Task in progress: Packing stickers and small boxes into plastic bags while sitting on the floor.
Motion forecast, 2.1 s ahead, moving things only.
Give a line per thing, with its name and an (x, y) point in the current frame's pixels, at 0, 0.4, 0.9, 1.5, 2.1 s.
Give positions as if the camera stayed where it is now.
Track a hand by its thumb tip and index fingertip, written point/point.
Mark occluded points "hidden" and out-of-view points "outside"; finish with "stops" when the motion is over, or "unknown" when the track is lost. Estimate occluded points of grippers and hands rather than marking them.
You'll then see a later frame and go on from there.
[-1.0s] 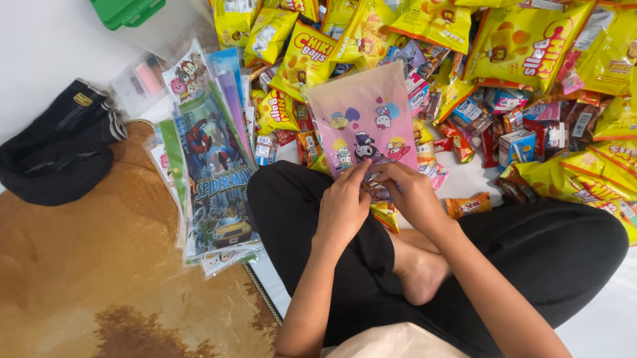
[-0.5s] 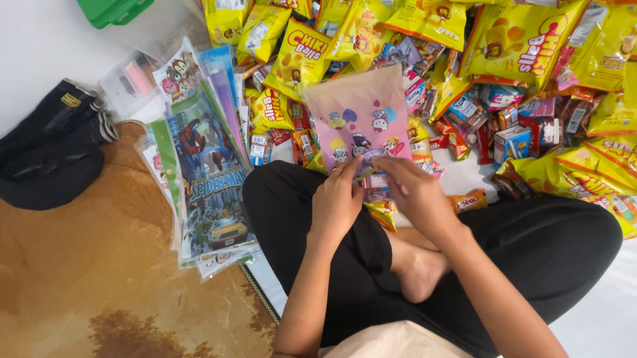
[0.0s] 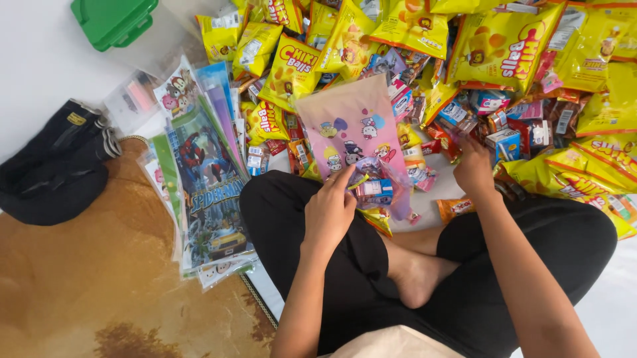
small brown snack packet: hidden hidden (392, 190) (375, 187) (378, 187)
right hand: (465, 157)/(459, 142) (461, 161)/(463, 156) (390, 196)/(388, 182) (406, 176)/(402, 166) (437, 178)/(432, 171)

